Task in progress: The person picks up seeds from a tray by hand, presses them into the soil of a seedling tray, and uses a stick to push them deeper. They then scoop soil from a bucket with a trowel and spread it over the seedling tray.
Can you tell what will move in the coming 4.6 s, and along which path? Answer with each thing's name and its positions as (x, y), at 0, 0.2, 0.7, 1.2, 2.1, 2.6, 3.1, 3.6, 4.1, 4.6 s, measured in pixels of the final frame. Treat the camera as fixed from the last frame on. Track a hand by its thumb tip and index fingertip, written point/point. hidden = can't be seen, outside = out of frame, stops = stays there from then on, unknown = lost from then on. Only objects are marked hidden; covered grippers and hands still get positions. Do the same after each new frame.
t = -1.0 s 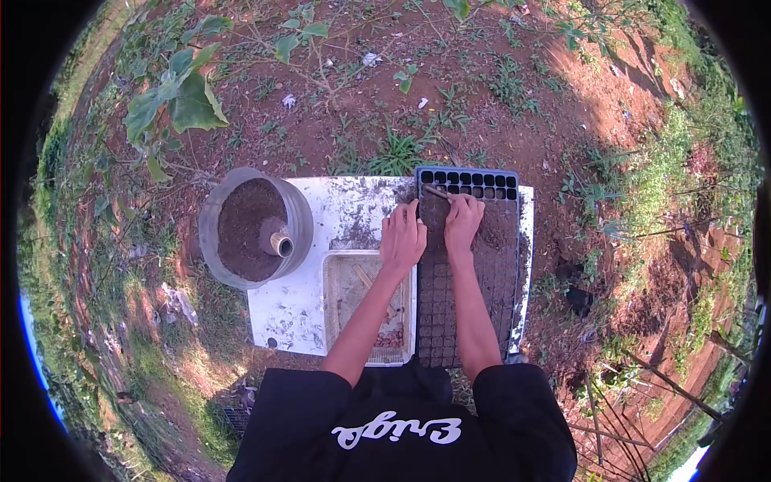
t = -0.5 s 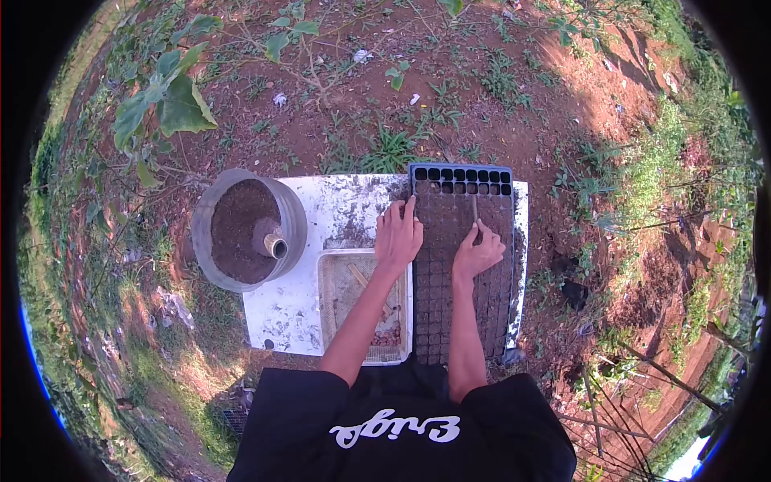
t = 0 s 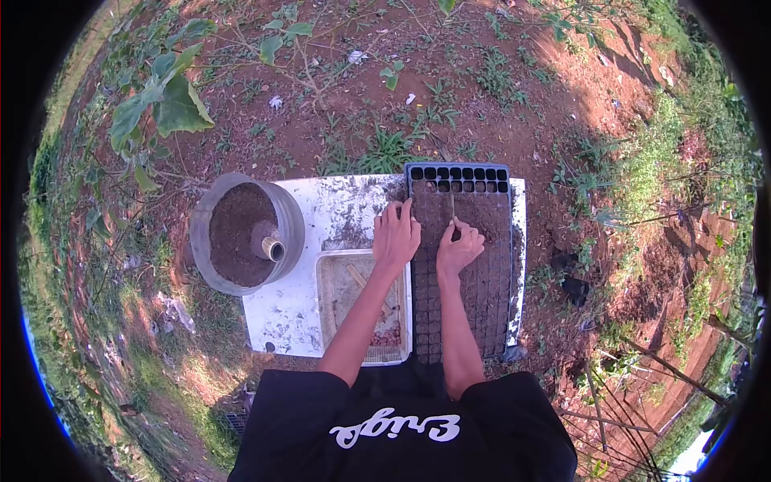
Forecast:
short soil-covered stick: (453, 211) (443, 208) (437, 204) (431, 211) (439, 176) (429, 193) (422, 206) (415, 204) (424, 201) (436, 197)
right hand: (452, 224)/(456, 220) (441, 219)/(445, 216) (439, 217)/(442, 212) (447, 220)/(444, 215) (451, 182)/(449, 178) (447, 194)/(443, 191) (425, 218)/(428, 213) (418, 215)/(424, 213) (425, 214)/(431, 213) (432, 211)/(438, 212)

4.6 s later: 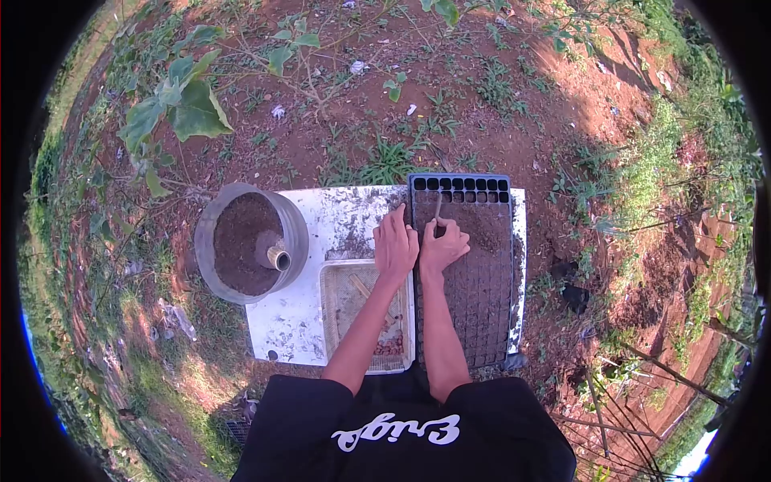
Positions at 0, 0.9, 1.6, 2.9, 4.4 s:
short soil-covered stick: (438, 208) (442, 256) (459, 291) stops
left hand: (408, 228)/(401, 205) (413, 235)/(412, 217) (327, 322)/(320, 317) (363, 349)/(359, 339) (363, 344)/(361, 337)
right hand: (434, 222)/(440, 223) (447, 268)/(449, 266) (452, 297)/(456, 295) (367, 335)/(368, 331) (369, 340)/(370, 335)

